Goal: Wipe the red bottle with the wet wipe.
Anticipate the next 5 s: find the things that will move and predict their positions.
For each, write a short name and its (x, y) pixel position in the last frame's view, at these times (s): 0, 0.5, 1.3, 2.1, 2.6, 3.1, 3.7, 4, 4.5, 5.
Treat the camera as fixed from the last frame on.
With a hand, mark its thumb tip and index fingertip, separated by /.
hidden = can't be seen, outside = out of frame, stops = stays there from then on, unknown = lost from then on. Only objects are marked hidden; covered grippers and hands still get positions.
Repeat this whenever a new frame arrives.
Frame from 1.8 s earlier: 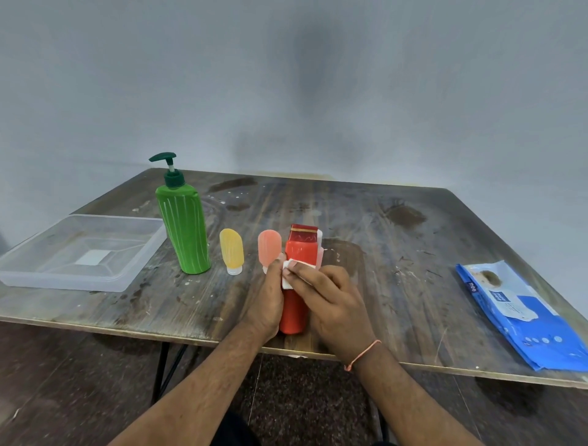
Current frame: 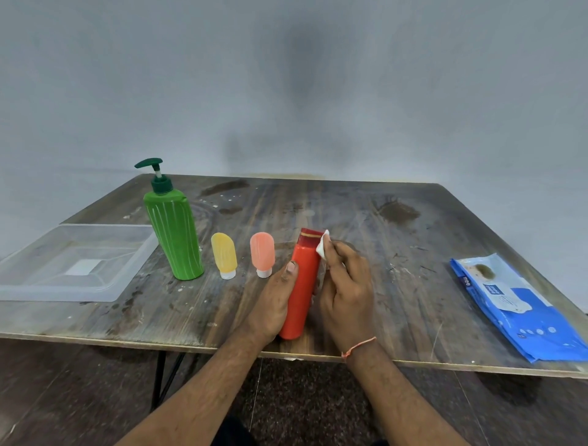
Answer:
red bottle: (301, 283) (295, 281) (281, 275) (267, 272) (275, 272) (276, 275) (282, 276) (282, 277) (287, 283) (288, 282)
white wet wipe: (322, 245) (296, 271) (288, 283) (276, 320) (280, 292) (291, 274) (289, 281) (282, 300) (300, 230) (301, 234)
left hand: (302, 260)/(315, 265) (285, 254)/(307, 266) (262, 248)/(298, 260) (245, 247)/(288, 257) (258, 250)/(293, 263) (287, 257)/(281, 247) (258, 250)/(300, 261) (254, 249)/(297, 265) (264, 250)/(302, 271) (264, 250)/(299, 262)
right hand: (335, 265)/(336, 235) (311, 276)/(297, 262) (305, 287)/(290, 273) (286, 312)/(277, 318) (296, 295)/(284, 284) (306, 284)/(295, 266) (302, 287)/(290, 274) (291, 298)/(281, 293) (315, 243)/(305, 223) (312, 246)/(305, 227)

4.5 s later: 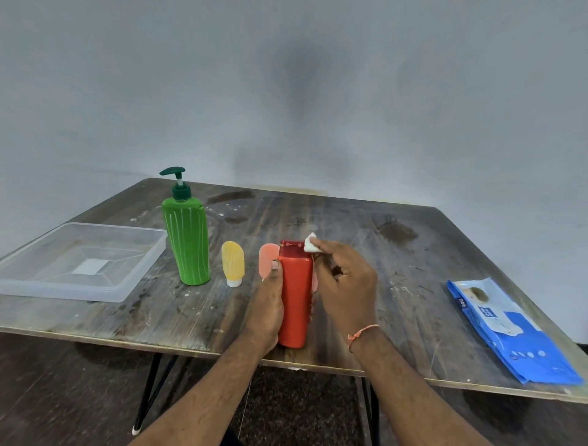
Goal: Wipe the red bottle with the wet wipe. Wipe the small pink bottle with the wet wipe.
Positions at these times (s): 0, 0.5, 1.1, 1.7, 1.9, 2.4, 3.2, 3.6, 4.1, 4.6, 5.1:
red bottle: (295, 294) (296, 293) (297, 288) (298, 289) (297, 288) (297, 286) (337, 282) (341, 282) (373, 264) stops
white wet wipe: (311, 244) (312, 248) (303, 263) (302, 249) (300, 249) (296, 323) (349, 322) (368, 324) (374, 323) (374, 321) (361, 321)
left hand: (275, 261)/(309, 283) (275, 261)/(308, 274) (273, 261)/(306, 261) (277, 262)/(309, 257) (280, 268)/(311, 261) (278, 263)/(308, 268) (325, 299)/(323, 272) (328, 303)/(331, 274) (361, 283)/(357, 257) (342, 295)/(342, 272) (322, 279)/(298, 252)
right hand: (324, 257)/(317, 238) (322, 260)/(317, 241) (315, 271)/(308, 258) (314, 259)/(306, 246) (309, 261)/(303, 247) (304, 328)/(291, 316) (347, 321)/(344, 312) (367, 322)/(363, 312) (373, 320)/(369, 309) (373, 320)/(371, 309) (360, 318)/(355, 308)

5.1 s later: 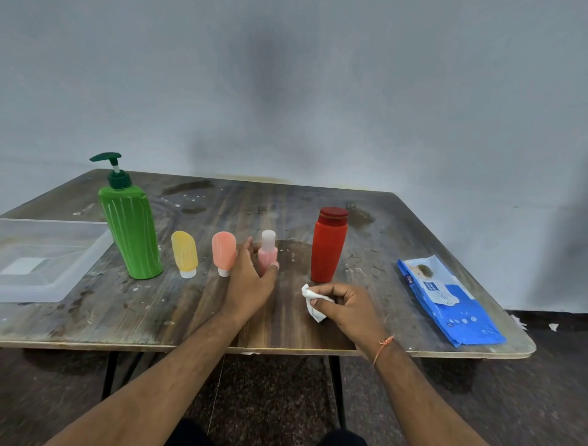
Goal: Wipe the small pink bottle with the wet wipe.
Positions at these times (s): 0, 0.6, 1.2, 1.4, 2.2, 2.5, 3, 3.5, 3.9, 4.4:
white wet wipe: (313, 302) (289, 289) (271, 293) (280, 281) (273, 295) (270, 282) (270, 283) (271, 278) (276, 270) (278, 269)
small pink bottle with pale cap: (267, 254) (262, 262) (261, 264) (265, 266) (270, 268) (270, 269) (274, 271) (274, 272) (276, 273) (277, 275)
left hand: (277, 264)/(253, 239) (251, 249)/(273, 252) (251, 251)/(272, 252) (253, 253)/(275, 255) (269, 256)/(281, 260) (267, 255)/(282, 258) (272, 257)/(287, 257) (268, 258)/(287, 256) (265, 260)/(289, 258) (269, 253)/(290, 265)
right hand: (312, 300)/(308, 290) (289, 286)/(285, 275) (272, 297)/(263, 284) (281, 283)/(275, 270) (272, 295)/(266, 290) (275, 288)/(268, 276) (277, 287)/(270, 274) (277, 286)/(271, 273) (285, 282)/(279, 267) (288, 282)/(280, 265)

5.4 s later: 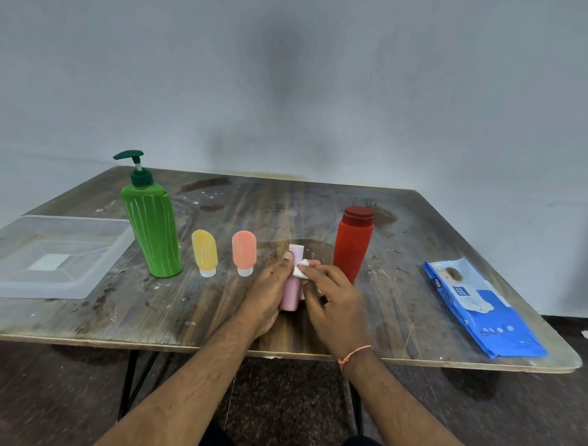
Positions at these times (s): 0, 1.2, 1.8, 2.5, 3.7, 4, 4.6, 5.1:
white wet wipe: (300, 269) (289, 289) (286, 291) (284, 299) (286, 298) (285, 294) (296, 274) (300, 276)
left hand: (290, 252)/(310, 262) (278, 249)/(303, 263) (283, 253)/(300, 270) (276, 254)/(297, 264) (273, 254)/(296, 258) (275, 255)/(296, 260) (287, 258)/(309, 268) (287, 261)/(308, 266)
right hand: (312, 283)/(304, 265) (297, 297)/(290, 284) (296, 296)/(287, 285) (291, 304)/(282, 295) (292, 299)/(286, 294) (293, 298)/(286, 291) (308, 285)/(298, 268) (309, 286)/(300, 271)

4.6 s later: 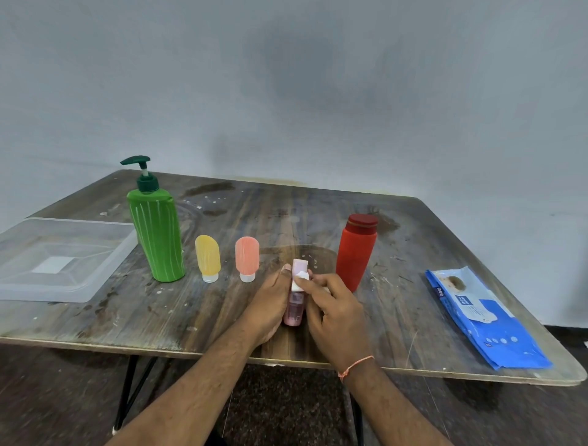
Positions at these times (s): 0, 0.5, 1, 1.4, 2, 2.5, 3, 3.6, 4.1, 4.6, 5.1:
white wet wipe: (300, 281) (303, 283) (287, 310) (290, 295) (315, 273) (315, 277) (317, 280) (322, 274) (318, 277) (324, 277) (325, 275)
small pink bottle with pale cap: (297, 292) (299, 292) (286, 283) (287, 283) (307, 293) (306, 290) (305, 282) (306, 286) (304, 288) (299, 280) (297, 282)
left hand: (290, 264)/(312, 275) (290, 267)/(311, 273) (274, 262)/(296, 266) (275, 261)/(297, 265) (302, 268)/(322, 275) (303, 274)/(323, 267) (312, 291)/(316, 259) (313, 298)/(314, 269) (305, 290)/(312, 275) (309, 285)/(308, 263) (302, 287)/(305, 270)
right hand: (311, 292)/(301, 275) (312, 293)/(303, 278) (294, 313)/(284, 309) (299, 303)/(287, 293) (325, 289)/(318, 265) (321, 288)/(315, 272) (324, 289)/(316, 276) (329, 288)/(322, 269) (324, 289)/(317, 270) (330, 288)/(323, 273) (330, 286)/(323, 269)

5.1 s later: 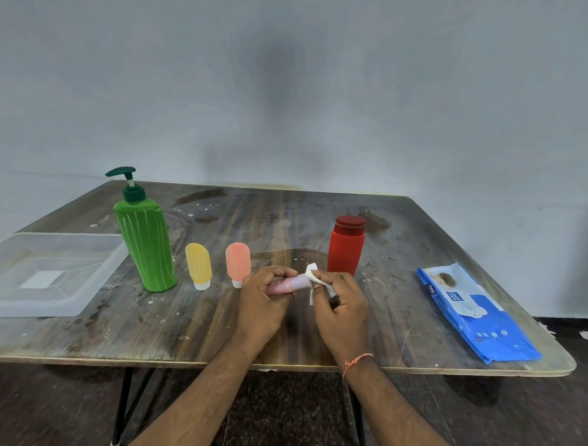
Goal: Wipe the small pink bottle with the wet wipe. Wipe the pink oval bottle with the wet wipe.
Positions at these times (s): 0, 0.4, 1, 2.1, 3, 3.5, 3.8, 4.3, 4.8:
white wet wipe: (315, 278) (314, 275) (312, 312) (320, 323) (320, 321) (318, 320) (317, 318) (299, 306) (283, 293)
small pink bottle with pale cap: (288, 285) (288, 283) (292, 274) (304, 266) stops
pink oval bottle: (238, 264) (238, 264) (238, 264) (238, 264) (238, 264) (238, 264) (259, 272) (268, 285) (267, 285)
left hand: (293, 291)/(296, 273) (296, 292)/(293, 270) (296, 284)/(290, 263) (296, 279)/(297, 257) (269, 288)/(265, 251) (258, 279)/(230, 237) (269, 287)/(256, 271) (278, 303)/(265, 281) (275, 314)/(268, 283)
right hand: (320, 288)/(313, 272) (319, 284)/(314, 263) (313, 308)/(303, 298) (320, 315)/(311, 307) (320, 315)/(312, 309) (320, 317)/(310, 310) (319, 314)/(310, 308) (298, 301)/(293, 293) (285, 293)/(275, 281)

